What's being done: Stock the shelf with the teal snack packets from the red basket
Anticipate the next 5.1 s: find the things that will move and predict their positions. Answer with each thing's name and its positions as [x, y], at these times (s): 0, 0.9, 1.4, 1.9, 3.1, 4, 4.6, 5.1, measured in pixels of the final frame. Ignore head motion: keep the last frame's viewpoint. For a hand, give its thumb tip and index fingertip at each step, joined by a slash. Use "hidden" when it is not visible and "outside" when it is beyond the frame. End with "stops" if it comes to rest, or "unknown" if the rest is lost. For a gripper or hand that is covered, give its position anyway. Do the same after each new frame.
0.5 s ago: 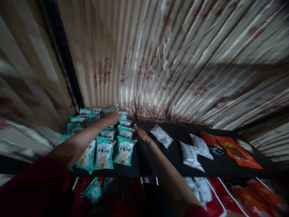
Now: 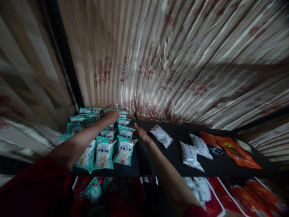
left hand: [116, 118]/[118, 119] [118, 118]/[120, 118] [118, 128]/[121, 128] [115, 127]/[119, 127] [103, 183]/[113, 175] [101, 184]/[110, 171] [99, 191]/[108, 176] [99, 200]/[108, 185]
right hand: [135, 123]/[128, 128] [141, 127]/[132, 133] [141, 135]/[133, 144] [138, 134]/[135, 146] [135, 165]/[129, 155] [129, 168]/[127, 156] [127, 172]/[127, 158] [128, 178]/[127, 164]

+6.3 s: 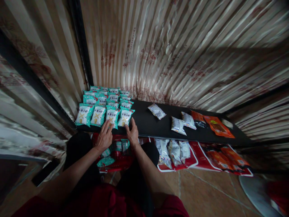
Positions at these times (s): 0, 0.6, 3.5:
teal snack packet: [106, 162] [106, 162] [110, 155]
left hand: [110, 133]/[115, 124] [111, 134]/[115, 124] [109, 152]/[108, 154]
right hand: [127, 125]/[132, 118] [126, 125]/[129, 118] [116, 155]/[116, 152]

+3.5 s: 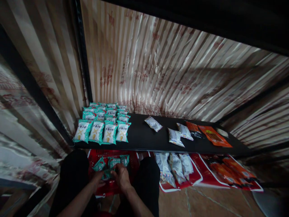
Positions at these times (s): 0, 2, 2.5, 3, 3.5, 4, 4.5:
teal snack packet: [107, 175] [112, 170] [116, 172] [122, 171] [127, 175] [129, 186] [140, 164]
right hand: [114, 173]/[113, 170] [118, 183]/[114, 174] [122, 181]/[119, 171] [129, 172]/[127, 166] [133, 168]/[131, 165] [135, 169]/[134, 169] [145, 153]/[143, 153]

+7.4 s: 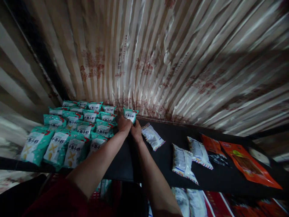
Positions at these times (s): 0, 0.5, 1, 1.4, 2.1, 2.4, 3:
teal snack packet: [130, 117] [129, 115] [127, 114] [126, 114] [125, 115] stops
right hand: [130, 121]/[132, 118] [130, 119]/[132, 115] [128, 117]/[130, 115] [126, 118]/[127, 117] [126, 119]/[129, 114] stops

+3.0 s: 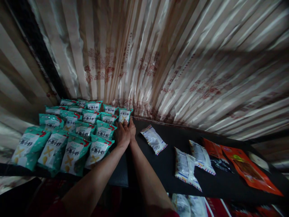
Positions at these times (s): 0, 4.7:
left hand: [125, 125]/[122, 123] [67, 199]/[68, 194]
right hand: [126, 121]/[129, 117] [70, 202]/[76, 199]

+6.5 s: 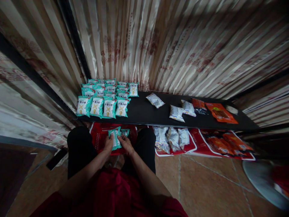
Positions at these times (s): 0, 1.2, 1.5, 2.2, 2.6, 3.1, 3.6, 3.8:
right hand: [118, 136]/[119, 136] [120, 141]/[121, 139] [120, 141]/[122, 139] [118, 140]/[120, 135] [115, 144]/[117, 136] [112, 149]/[115, 138] [112, 153]/[112, 140] [110, 156]/[110, 142]

